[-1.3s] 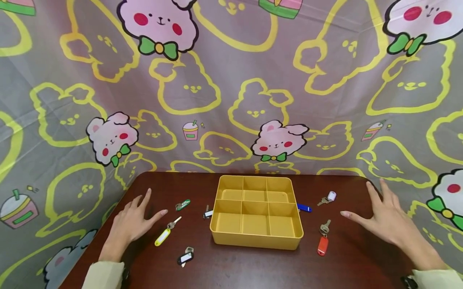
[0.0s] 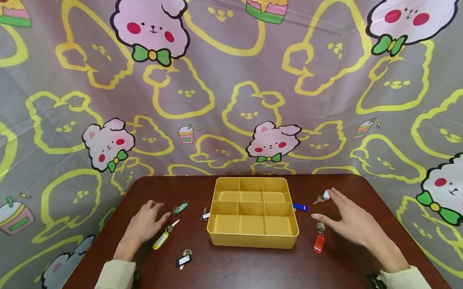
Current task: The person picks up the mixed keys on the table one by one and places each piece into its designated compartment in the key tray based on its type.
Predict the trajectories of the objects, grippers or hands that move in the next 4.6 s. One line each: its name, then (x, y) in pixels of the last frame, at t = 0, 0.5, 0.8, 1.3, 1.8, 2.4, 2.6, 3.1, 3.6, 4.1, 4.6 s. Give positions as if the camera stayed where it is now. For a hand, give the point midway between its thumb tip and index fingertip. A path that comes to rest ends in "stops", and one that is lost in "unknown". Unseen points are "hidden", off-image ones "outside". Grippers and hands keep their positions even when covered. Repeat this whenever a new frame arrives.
left hand: (165, 211) (169, 211) (172, 213) (175, 215) (176, 214) (174, 214) stops
right hand: (322, 203) (311, 202) (304, 205) (293, 210) (288, 214) unknown

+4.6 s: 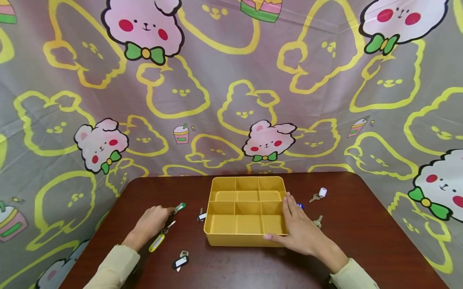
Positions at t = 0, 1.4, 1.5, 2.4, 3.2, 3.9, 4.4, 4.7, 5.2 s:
key with green tag: (179, 208) (178, 208) (178, 208) (184, 205) (189, 197) (198, 188) (202, 187) (207, 185) (215, 182)
left hand: (168, 218) (170, 208) (172, 207) (181, 198) (186, 189) (194, 180) (199, 178) (203, 176) (212, 173)

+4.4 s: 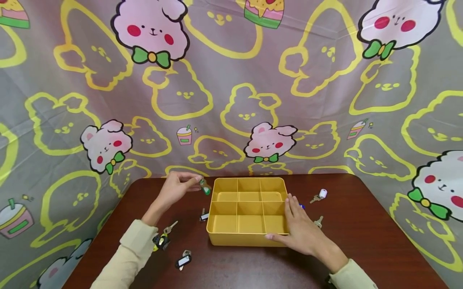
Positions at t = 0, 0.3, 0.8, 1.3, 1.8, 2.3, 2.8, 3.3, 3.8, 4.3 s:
key with green tag: (205, 187) (210, 185) (218, 182) (226, 180) (226, 178) (226, 179) (226, 181) (226, 183) (227, 185) (229, 195)
left hand: (202, 179) (206, 177) (215, 174) (224, 171) (225, 170) (226, 170) (226, 172) (226, 175) stops

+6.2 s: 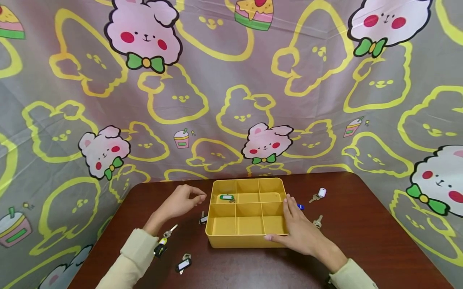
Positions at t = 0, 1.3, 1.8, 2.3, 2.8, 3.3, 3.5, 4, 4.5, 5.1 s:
left hand: (205, 198) (186, 216) (178, 223) (171, 229) (169, 234) (166, 235) (165, 236) (166, 237) stops

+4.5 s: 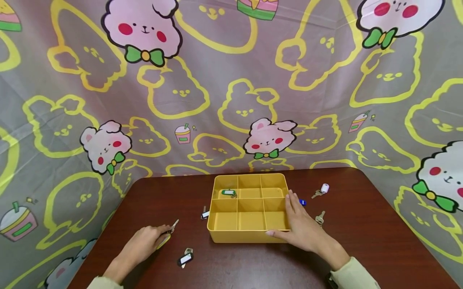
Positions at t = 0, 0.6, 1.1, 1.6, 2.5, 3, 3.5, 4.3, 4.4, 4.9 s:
key with yellow tag: (167, 236) (168, 238) (170, 238) (173, 237) (180, 227) (179, 225) (183, 220) (188, 211) (189, 211) (195, 208)
left hand: (169, 234) (170, 235) (171, 235) (170, 232) (173, 223) (175, 220) (178, 214) (184, 207) (185, 207) (190, 202)

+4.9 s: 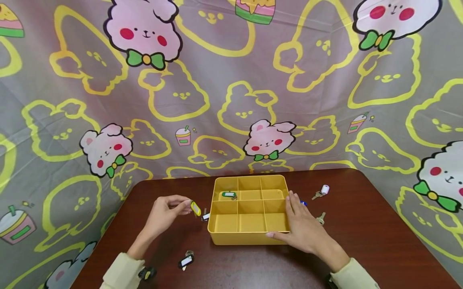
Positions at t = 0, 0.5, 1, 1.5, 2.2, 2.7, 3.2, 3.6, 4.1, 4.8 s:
key with yellow tag: (195, 209) (201, 202) (207, 196) (212, 192) (222, 185) (229, 183) (236, 180) (240, 177) (244, 176) (248, 175)
left hand: (190, 204) (196, 196) (201, 189) (208, 184) (218, 178) (225, 175) (233, 173) (236, 169) (240, 168) (244, 168)

